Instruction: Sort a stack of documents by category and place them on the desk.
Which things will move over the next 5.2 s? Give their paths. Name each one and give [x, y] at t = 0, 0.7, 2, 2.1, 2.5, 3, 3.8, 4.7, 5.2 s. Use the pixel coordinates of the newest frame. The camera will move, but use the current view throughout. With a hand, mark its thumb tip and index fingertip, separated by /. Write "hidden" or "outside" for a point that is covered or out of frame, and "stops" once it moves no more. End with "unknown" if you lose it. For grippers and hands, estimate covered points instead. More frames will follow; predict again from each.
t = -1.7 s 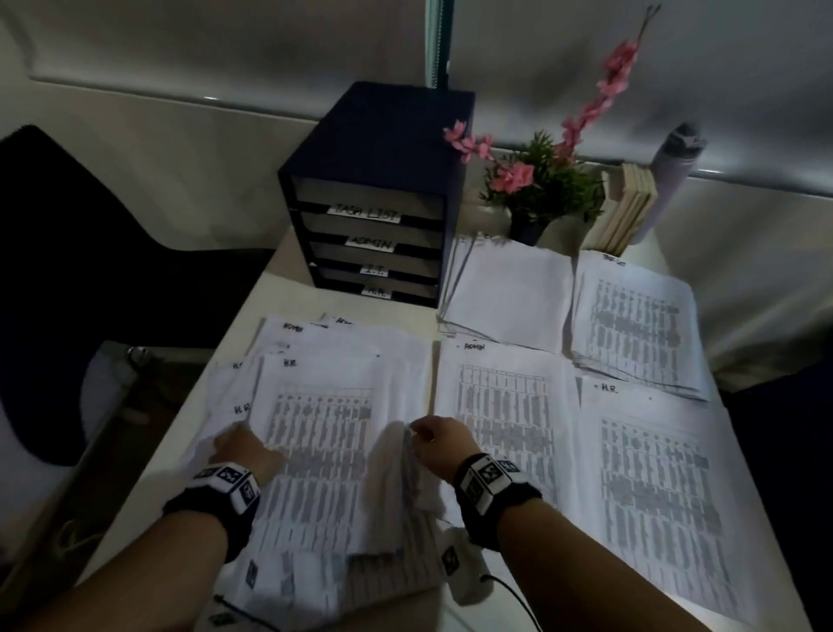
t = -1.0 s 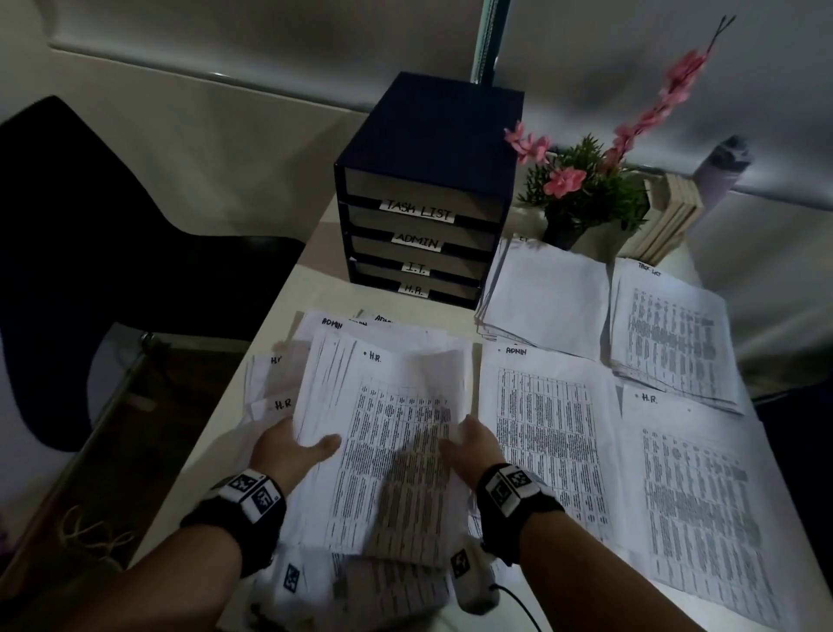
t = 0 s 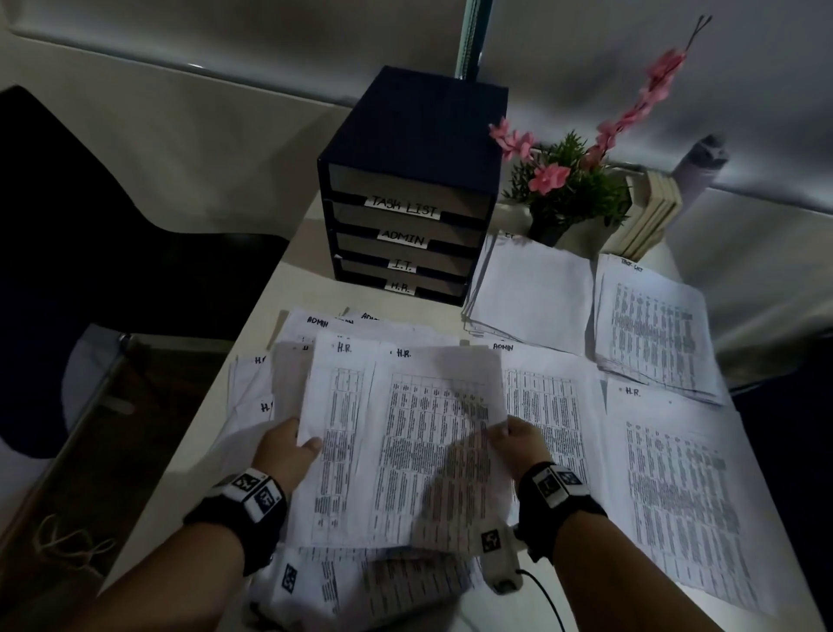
bunch of H.R. sheets: [410, 446] [406, 463] [423, 451] [422, 448] [420, 455] [422, 433] [451, 339] [668, 420] [700, 486]
sheet marked ADMIN: hidden hidden hidden hidden hidden hidden hidden [578, 321] [646, 329]
left hand: [316, 438]/[317, 431] [310, 456]/[287, 422] [347, 387]/[361, 396] [353, 409]/[368, 405] [343, 396]/[332, 416] [357, 357]/[383, 377] [405, 312]/[399, 336] [513, 351]/[548, 315] [552, 359]/[582, 341]
right hand: [492, 429]/[485, 436] [474, 429]/[470, 441] [488, 437]/[483, 409] [488, 434]/[495, 403] [493, 433]/[490, 413] [491, 411]/[495, 385] [560, 377]/[555, 368] [706, 516]/[720, 512] [745, 557]/outside

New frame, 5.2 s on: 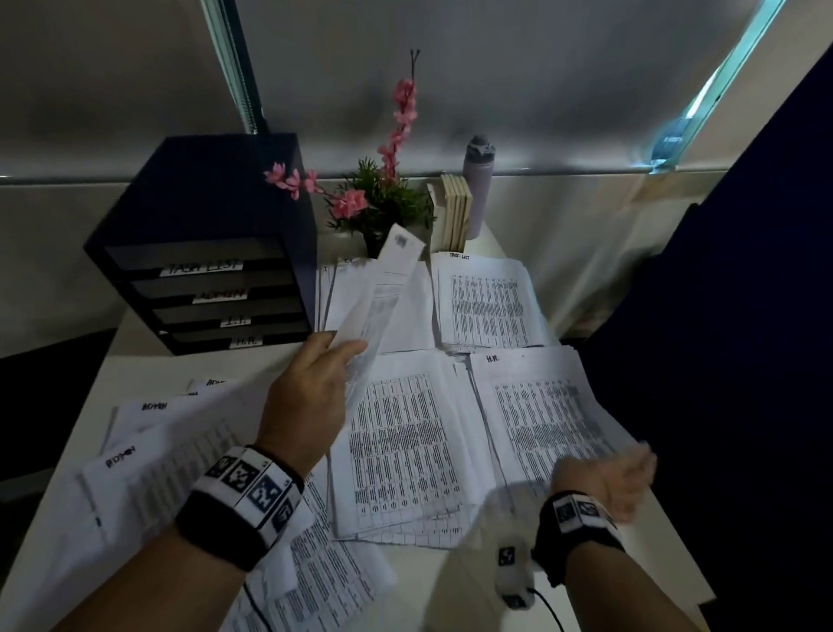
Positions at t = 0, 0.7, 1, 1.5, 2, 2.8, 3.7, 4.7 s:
sheet marked ADMIN: [375, 319] [372, 411] [385, 434] [385, 434] [385, 434] [385, 434] hidden hidden
bunch of ADMIN sheets: [176, 469] [176, 469] [199, 498] [211, 532] [195, 535] [277, 463] [351, 428] [396, 390]
left hand: [337, 369]/[358, 343] [284, 433]/[271, 388] [215, 503]/[164, 484] [220, 566]/[143, 525] [143, 561]/[143, 549] [207, 478]/[198, 466] [280, 433]/[263, 435] [334, 442]/[318, 403]
right hand: [573, 472]/[639, 455] [446, 401]/[448, 361] [435, 425]/[425, 382] [335, 449]/[327, 441] [273, 498]/[279, 488] [383, 428]/[386, 429] [455, 440]/[454, 437] [457, 405]/[460, 383]

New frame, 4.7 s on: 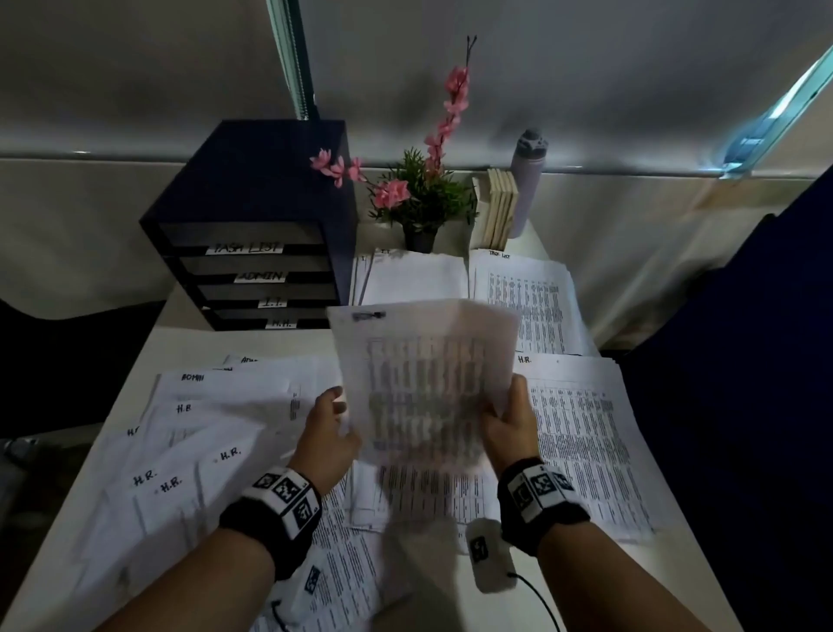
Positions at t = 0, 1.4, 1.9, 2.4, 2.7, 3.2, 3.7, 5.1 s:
bunch of ADMIN sheets: [423, 387] [436, 437] stops
bunch of H.R. sheets: [228, 489] [221, 535] [191, 536] [240, 528] [238, 535] [244, 534] [243, 528] [251, 490]
left hand: [357, 432]/[344, 391] [189, 527]/[169, 501] [118, 532]/[123, 529] [169, 552]/[155, 533] [171, 553]/[172, 538] [196, 543]/[195, 530] [178, 521]/[178, 517] [159, 470]/[171, 472]
right hand: [484, 409]/[489, 387] [328, 470]/[331, 449] [326, 451]/[325, 462] [358, 462]/[354, 476] [354, 471]/[349, 486] [351, 468]/[348, 486] [346, 466]/[342, 482] [339, 444]/[335, 430]

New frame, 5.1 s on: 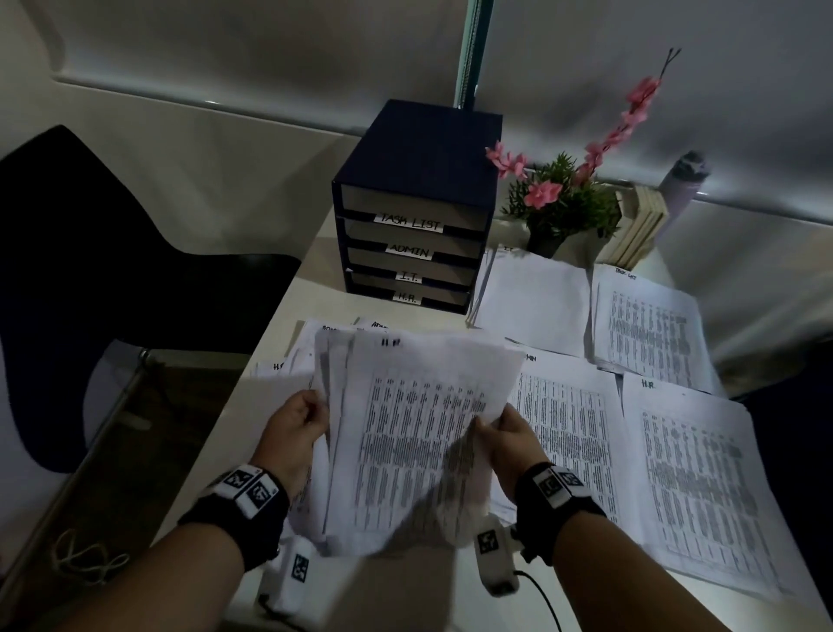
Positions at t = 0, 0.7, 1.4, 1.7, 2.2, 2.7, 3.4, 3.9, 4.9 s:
bunch of H.R. sheets: [410, 443] [419, 380] [668, 463] [702, 488] [696, 474] stops
bunch of H.R. sheets: hidden hidden [344, 433] [344, 433] [344, 433] [351, 435] [392, 444] [422, 429] [437, 402]
bunch of ADMIN sheets: hidden hidden [347, 345] [347, 345] [347, 345] [347, 345] [347, 345] [331, 399] [380, 333]
left hand: [326, 405]/[333, 409] [372, 373]/[353, 349] [541, 458]/[529, 410] [532, 492]/[537, 437] [515, 480]/[518, 433] [374, 429]/[338, 395] [324, 450]/[320, 444] [322, 433]/[293, 397] [351, 385]/[354, 378]
right hand: [476, 422]/[473, 409] [471, 406]/[477, 384] [750, 487]/[749, 475] [777, 507]/[777, 504] [719, 502]/[728, 479] [525, 422]/[509, 414] [433, 428]/[443, 421] [473, 420]/[477, 423] [489, 413]/[494, 417]

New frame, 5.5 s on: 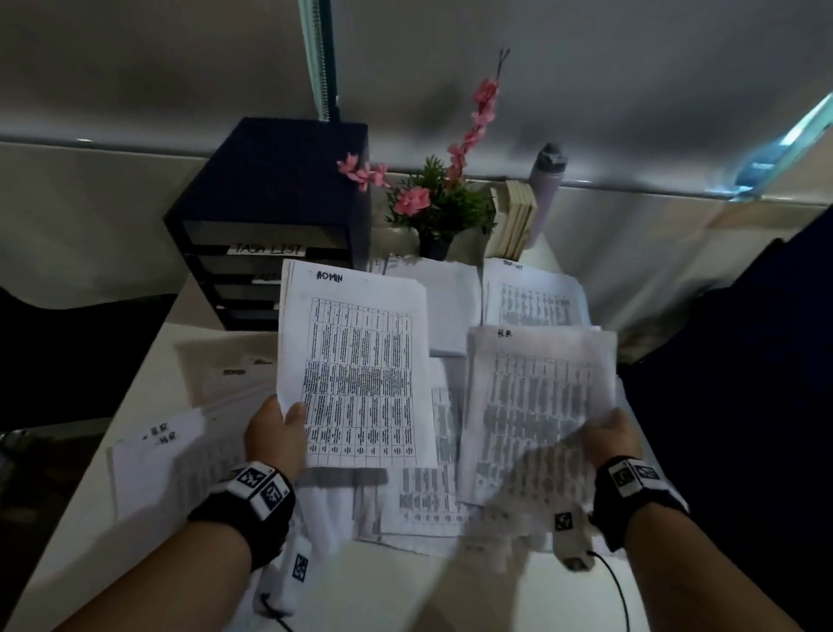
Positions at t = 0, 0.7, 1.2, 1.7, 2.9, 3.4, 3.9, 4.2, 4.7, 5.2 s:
bunch of ADMIN sheets: [358, 365] [456, 403] [461, 431] [480, 440] [437, 471] stops
bunch of H.R. sheets: [182, 476] [182, 476] [182, 476] [182, 476] [256, 507] [285, 484] [334, 442] [365, 429] [382, 429] [375, 456]
left hand: [299, 403]/[297, 403] [410, 420]/[398, 421] [390, 448]/[382, 448] [378, 481]/[369, 452] [184, 547]/[83, 536] [196, 519]/[168, 541] [246, 484]/[240, 485] [255, 446]/[255, 457] [281, 423]/[284, 424] [288, 439]/[244, 398]
right hand: [577, 431]/[592, 427] [518, 404]/[519, 416] [526, 436]/[537, 442] [566, 432]/[557, 434] [311, 492]/[302, 481] [312, 483]/[318, 481] [374, 463]/[377, 452] [412, 446]/[416, 449] [436, 450]/[434, 442] [444, 455]/[440, 458]

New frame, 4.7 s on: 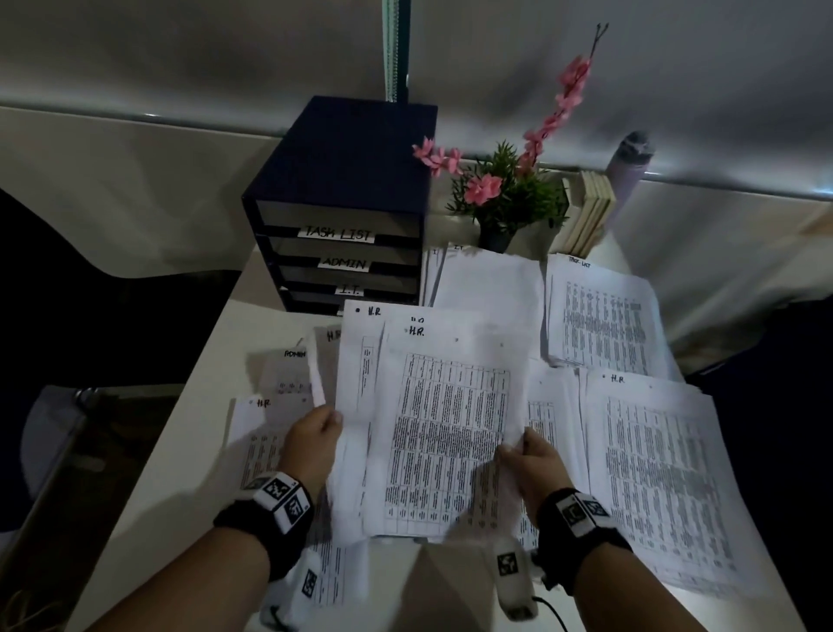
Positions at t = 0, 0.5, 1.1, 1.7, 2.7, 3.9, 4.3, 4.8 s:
bunch of H.R. sheets: [436, 424] [430, 448] [462, 363] [508, 383] [660, 477] stops
sheet marked H.R.: [260, 456] [260, 456] [260, 456] [260, 456] [260, 456] [311, 505] [342, 473] [377, 468]
bunch of ADMIN sheets: [284, 371] [284, 371] [284, 371] [284, 371] [284, 371] [344, 380] [300, 441] [312, 420]
left hand: [348, 412]/[350, 412] [351, 427]/[310, 382] [394, 374]/[388, 335] [451, 383]/[442, 356] [474, 482]/[462, 431] [281, 493]/[249, 454] [255, 465]/[251, 454] [254, 435]/[248, 415]
right hand: [499, 453]/[496, 445] [505, 459]/[502, 462] [496, 398]/[498, 380] [565, 416]/[563, 404] [622, 460]/[616, 436] [380, 461]/[400, 428] [422, 435]/[423, 443] [457, 430]/[450, 442]

